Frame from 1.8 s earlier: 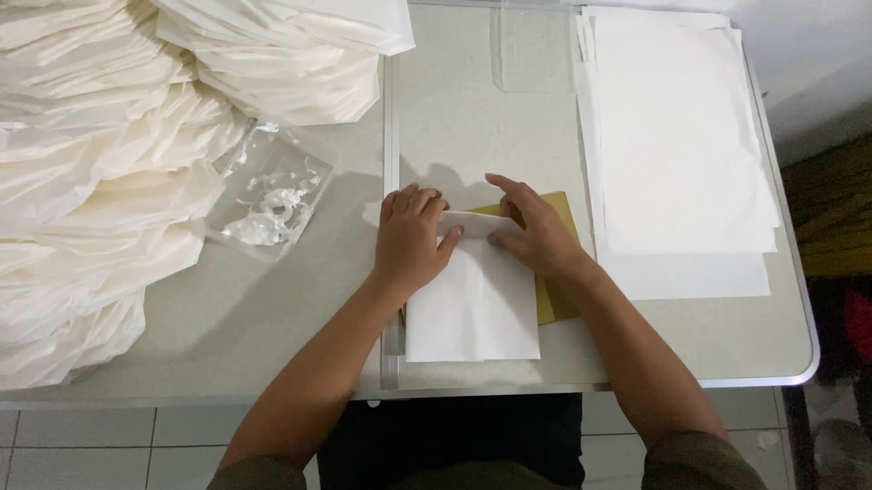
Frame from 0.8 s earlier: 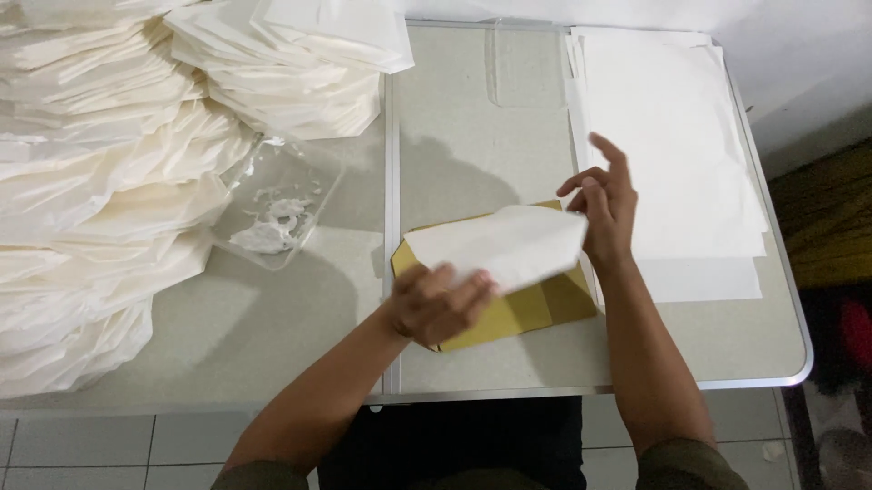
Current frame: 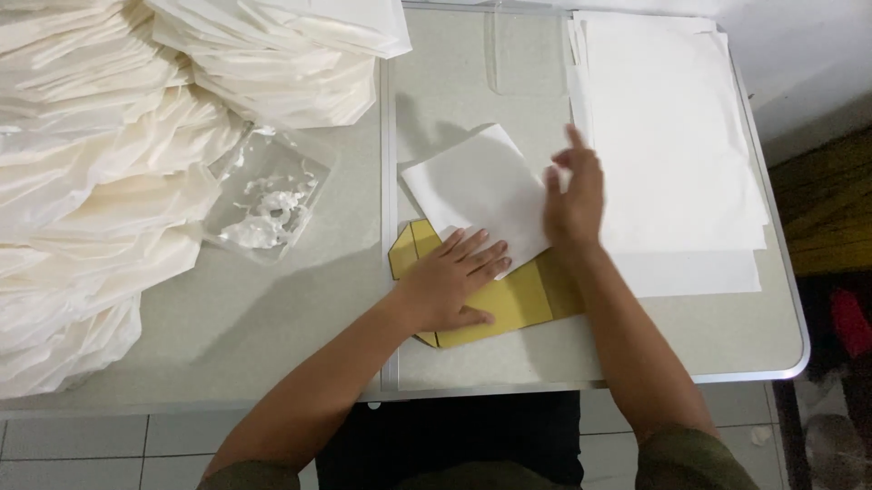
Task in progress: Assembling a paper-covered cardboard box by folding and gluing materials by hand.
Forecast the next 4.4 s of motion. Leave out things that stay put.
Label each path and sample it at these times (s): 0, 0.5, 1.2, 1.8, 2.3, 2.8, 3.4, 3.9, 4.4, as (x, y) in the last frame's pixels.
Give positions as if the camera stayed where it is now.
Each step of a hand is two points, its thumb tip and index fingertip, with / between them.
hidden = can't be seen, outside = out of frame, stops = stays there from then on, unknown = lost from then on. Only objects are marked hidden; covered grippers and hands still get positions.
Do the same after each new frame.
folded white paper bag: (480, 199) (474, 193) (476, 194) (472, 190) (476, 193) (483, 196) (477, 167) (480, 142) (437, 208)
left hand: (497, 322)/(508, 261) (498, 352)/(510, 268) (496, 352)/(513, 273) (501, 359)/(511, 275) (496, 349)/(507, 278) (460, 257)/(451, 240) (408, 196)/(389, 174) (413, 199)/(391, 172) (379, 186)/(373, 159)
right hand: (555, 171)/(572, 128) (509, 172)/(534, 128) (544, 165)/(585, 118) (493, 195)/(508, 147) (536, 163)/(564, 119) (533, 197)/(594, 130) (542, 183)/(592, 137) (547, 186)/(613, 141) (544, 271)/(591, 207)

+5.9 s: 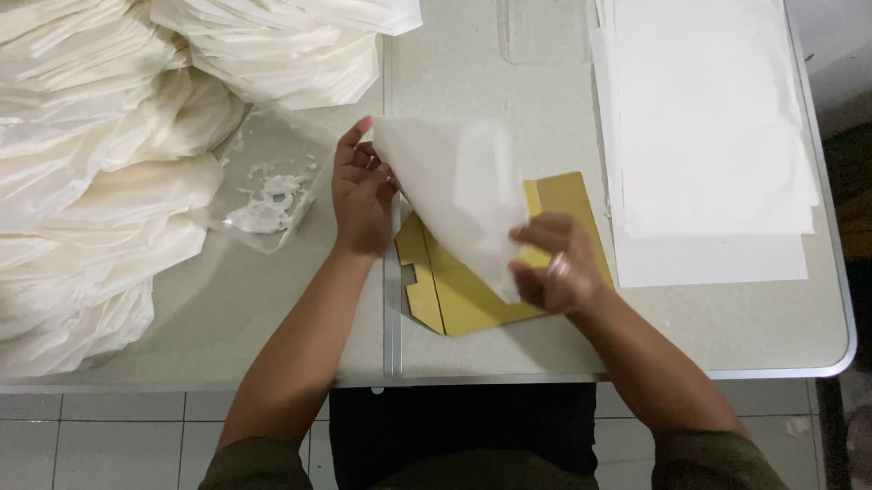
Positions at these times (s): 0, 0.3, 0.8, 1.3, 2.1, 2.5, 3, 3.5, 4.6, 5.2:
folded white paper bag: (456, 193) (487, 153) (403, 108) outside outside outside outside outside outside outside
yellow cardboard template: (488, 279) (488, 279) (488, 279) (488, 279) (488, 279) (488, 279) (488, 279) (488, 279) (532, 264) (516, 264)
left hand: (387, 169)/(368, 126) (418, 178)/(386, 120) (369, 158)/(332, 116) (295, 4)/outside (439, 43)/outside (373, 24)/outside (366, 6)/outside (358, 80)/outside (499, 251)/(486, 190) (491, 257)/(462, 231)
right hand: (515, 268)/(543, 272) (592, 181)/(638, 142) (562, 141)/(615, 92) (545, 147)/(594, 92) (535, 153)/(578, 95) (528, 160)/(556, 102) (526, 162)/(552, 104) (526, 163)/(551, 107) (609, 152)/(668, 88) (615, 147)/(654, 91)

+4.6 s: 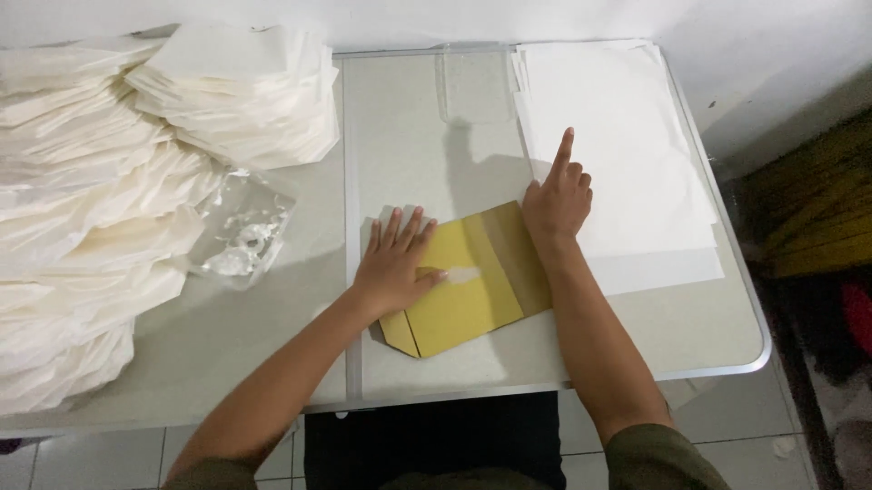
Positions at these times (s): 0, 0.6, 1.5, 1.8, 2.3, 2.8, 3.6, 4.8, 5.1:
yellow cardboard template: (461, 278) (452, 274) (402, 201) (384, 190) (380, 211) (412, 255) (420, 247) stops
white paper sheet: (616, 147) (610, 150) (595, 157) (563, 188) (482, 270) (413, 287) (419, 283) (428, 287) (428, 287)
left hand: (444, 274)/(432, 224) (436, 280)/(413, 260) (359, 199)/(365, 208) (346, 195)/(359, 192) (335, 209)/(361, 202) (356, 267)/(371, 272) (389, 317)/(359, 260) (399, 334)/(378, 288) (397, 331)/(378, 287)
right hand: (538, 187)/(571, 134) (539, 183)/(560, 137) (544, 188)/(542, 155) (520, 231)/(513, 204) (462, 333)/(454, 327) (472, 371)/(463, 367) (463, 343)/(461, 300) (452, 330)/(458, 279) (450, 332)/(456, 281)

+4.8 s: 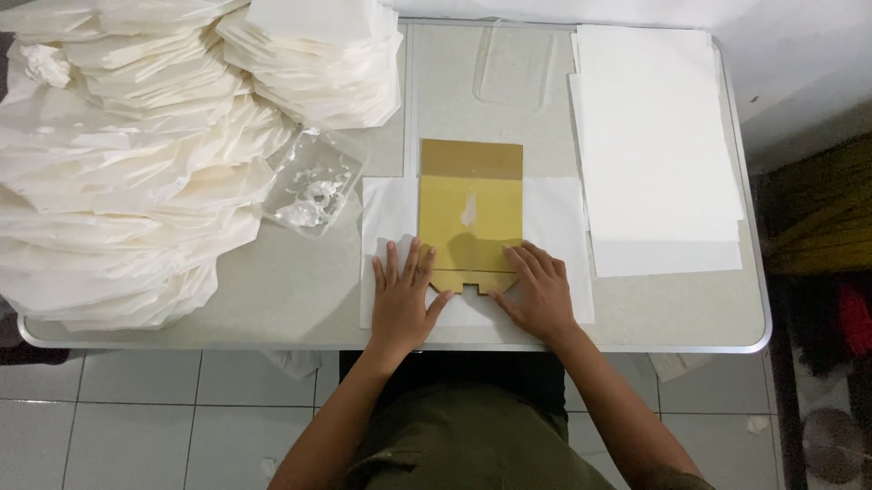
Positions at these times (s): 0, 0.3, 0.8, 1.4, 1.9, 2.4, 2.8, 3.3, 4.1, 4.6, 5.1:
yellow cardboard template: (470, 215) (468, 214) (462, 214) (461, 214) (467, 212) (469, 214) (469, 213) (466, 216) (466, 188) (467, 185) (471, 183)
left hand: (450, 290)/(432, 249) (447, 288)/(432, 248) (448, 287)/(433, 248) (450, 289)/(435, 249) (450, 292)/(437, 251) (434, 269)/(415, 229) (456, 294)/(417, 225) (453, 295)/(427, 233) (457, 293)/(427, 234) (456, 290)/(427, 232) (442, 275)/(412, 230)
right hand: (493, 292)/(503, 248) (491, 293)/(501, 249) (491, 292)/(500, 251) (493, 294)/(502, 249) (494, 295)/(501, 249) (490, 296)/(501, 248) (518, 287)/(518, 247) (551, 158)/(599, 131) (524, 216)/(552, 173) (515, 248)/(523, 209) (514, 248)/(519, 214)

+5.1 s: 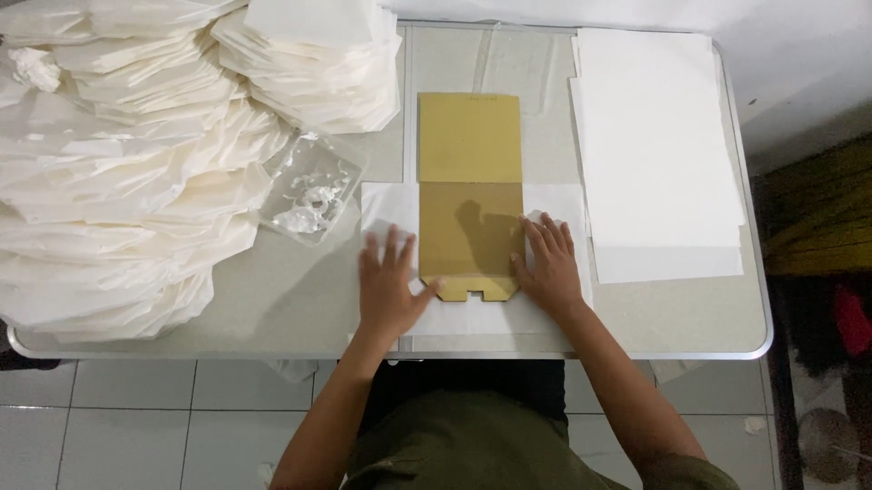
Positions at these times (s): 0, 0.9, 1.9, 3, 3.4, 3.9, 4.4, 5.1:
white paper sheet: (474, 259) (492, 262) (501, 259) stops
left hand: (443, 282)/(411, 236) (441, 250)/(432, 186) (475, 248)/(469, 215) (489, 260)/(491, 215) (490, 262)/(495, 218) (482, 265)/(475, 213) (482, 279)/(468, 234) (464, 371)/(461, 317)
right hand: (515, 254)/(520, 219) (519, 251)/(520, 221) (524, 252)/(520, 223) (524, 254)/(518, 224) (513, 242)/(511, 208) (466, 224)/(471, 187) (477, 219)/(472, 186) (496, 209)/(499, 170)

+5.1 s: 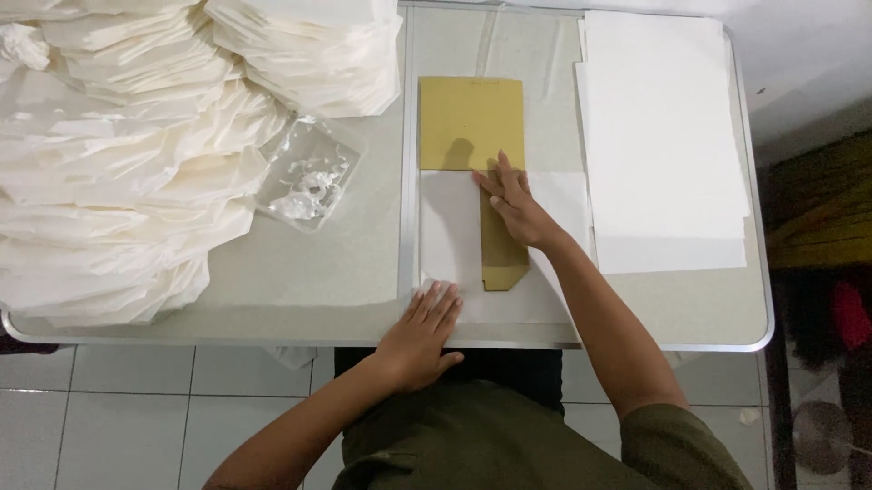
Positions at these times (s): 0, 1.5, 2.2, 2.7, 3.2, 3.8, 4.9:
left hand: (463, 358)/(460, 304) (491, 356)/(465, 281) (475, 235)/(453, 191) (470, 242)/(451, 193) (469, 245)/(450, 196) (490, 245)/(462, 192) (482, 244)/(460, 193)
right hand: (498, 195)/(501, 155) (493, 200)/(493, 158) (486, 196)/(471, 169) (481, 196)/(471, 166) (344, 226)/(337, 173) (280, 253)/(286, 205) (277, 230)/(278, 184)

